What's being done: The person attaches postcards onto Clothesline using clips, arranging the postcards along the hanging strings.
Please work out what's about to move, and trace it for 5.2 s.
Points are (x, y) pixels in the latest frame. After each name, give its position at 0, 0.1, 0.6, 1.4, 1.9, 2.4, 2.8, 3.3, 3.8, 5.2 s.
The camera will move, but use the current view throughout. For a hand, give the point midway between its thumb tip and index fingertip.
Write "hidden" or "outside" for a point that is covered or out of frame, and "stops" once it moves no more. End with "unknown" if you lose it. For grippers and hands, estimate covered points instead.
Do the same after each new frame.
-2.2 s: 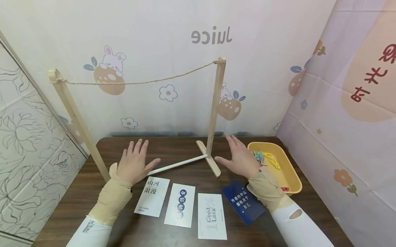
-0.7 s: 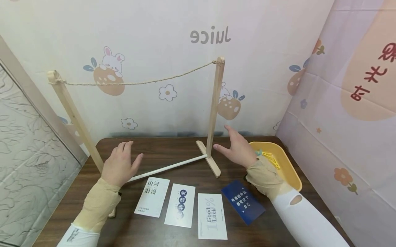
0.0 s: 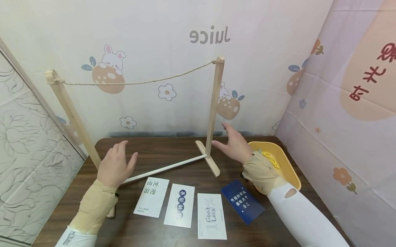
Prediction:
left hand: (136, 148) (135, 148) (132, 150) (125, 152) (122, 153) (120, 155) (117, 157) (110, 158) (101, 156) (97, 144)
right hand: (224, 133) (224, 133) (223, 131) (221, 128) (219, 126) (216, 126) stops

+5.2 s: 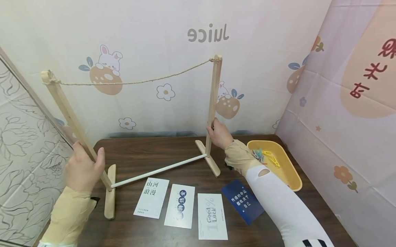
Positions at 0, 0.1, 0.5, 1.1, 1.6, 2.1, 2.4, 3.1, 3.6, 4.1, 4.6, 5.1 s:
wooden clothesline stand with twine: (161, 169) (161, 169) (161, 169) (161, 169) (163, 168) (166, 168) (169, 167) (175, 166) (178, 165) (182, 164) (186, 164) (189, 164)
left hand: (94, 146) (94, 146) (93, 147) (93, 148) (97, 146) (103, 143) (108, 141) (118, 137) (123, 135) (129, 132) (135, 130) (140, 129)
right hand: (215, 126) (215, 126) (215, 126) (215, 127) (217, 127) (222, 128) (225, 128) (233, 130) (237, 130) (242, 132) (248, 134) (252, 135)

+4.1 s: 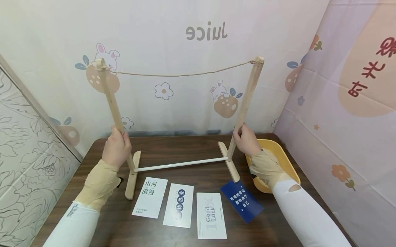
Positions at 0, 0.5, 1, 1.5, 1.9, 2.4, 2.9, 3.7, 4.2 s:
wooden clothesline stand with twine: (181, 164) (186, 164) (189, 164) (191, 165) stops
left hand: (128, 132) (133, 130) (139, 129) (139, 126) (139, 126) (140, 128) (143, 133) (138, 130) (137, 135)
right hand: (242, 131) (247, 133) (252, 134) (255, 136) (255, 136) (255, 137) (254, 137) (256, 134) (260, 135)

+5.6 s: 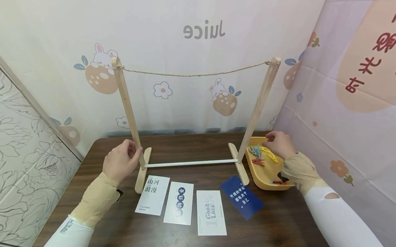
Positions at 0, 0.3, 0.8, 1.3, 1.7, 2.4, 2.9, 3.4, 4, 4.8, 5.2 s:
left hand: (143, 149) (144, 151) (147, 154) (150, 156) (153, 159) (158, 166) (160, 172) (161, 177) (161, 180) (161, 183) (161, 186)
right hand: (271, 141) (272, 142) (273, 143) (272, 146) (272, 148) (272, 151) (270, 154) (266, 158) (265, 158) (264, 162) (265, 162)

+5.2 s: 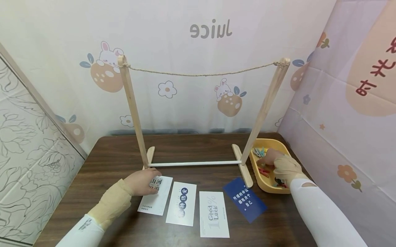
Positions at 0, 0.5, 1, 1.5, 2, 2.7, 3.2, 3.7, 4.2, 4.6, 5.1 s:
white postcard with black Chinese characters: (155, 195) (155, 195) (155, 195) (155, 195) (155, 196) (155, 195) (154, 194) (155, 193) (155, 191) (155, 190) (156, 184)
left hand: (164, 186) (163, 187) (162, 188) (162, 190) (163, 189) (163, 188) (160, 184) (160, 177) (157, 177) (156, 176) (158, 173)
right hand: (270, 164) (271, 167) (273, 167) (275, 167) (274, 167) (275, 165) (274, 162) (274, 160) (274, 158) (271, 156) (271, 153)

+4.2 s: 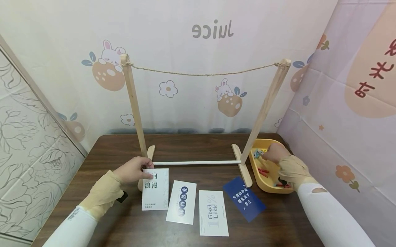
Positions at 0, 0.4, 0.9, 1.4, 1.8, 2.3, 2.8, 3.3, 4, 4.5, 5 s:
white postcard with black Chinese characters: (155, 189) (156, 188) (156, 183) (158, 177) (158, 173) (159, 169) (159, 163) (160, 162) (159, 159) (158, 157) (159, 154)
small gray-blue clip: hidden (261, 153) (261, 152) (261, 151) (262, 150) (263, 148) (264, 146) (264, 144) (263, 141) (262, 138) (261, 137)
left hand: (158, 175) (157, 175) (158, 172) (159, 168) (159, 165) (159, 161) (158, 156) (158, 154) (159, 150) (158, 148) (158, 145)
right hand: (273, 158) (271, 156) (271, 153) (271, 152) (272, 152) (271, 147) (270, 147) (271, 145) (270, 142) stops

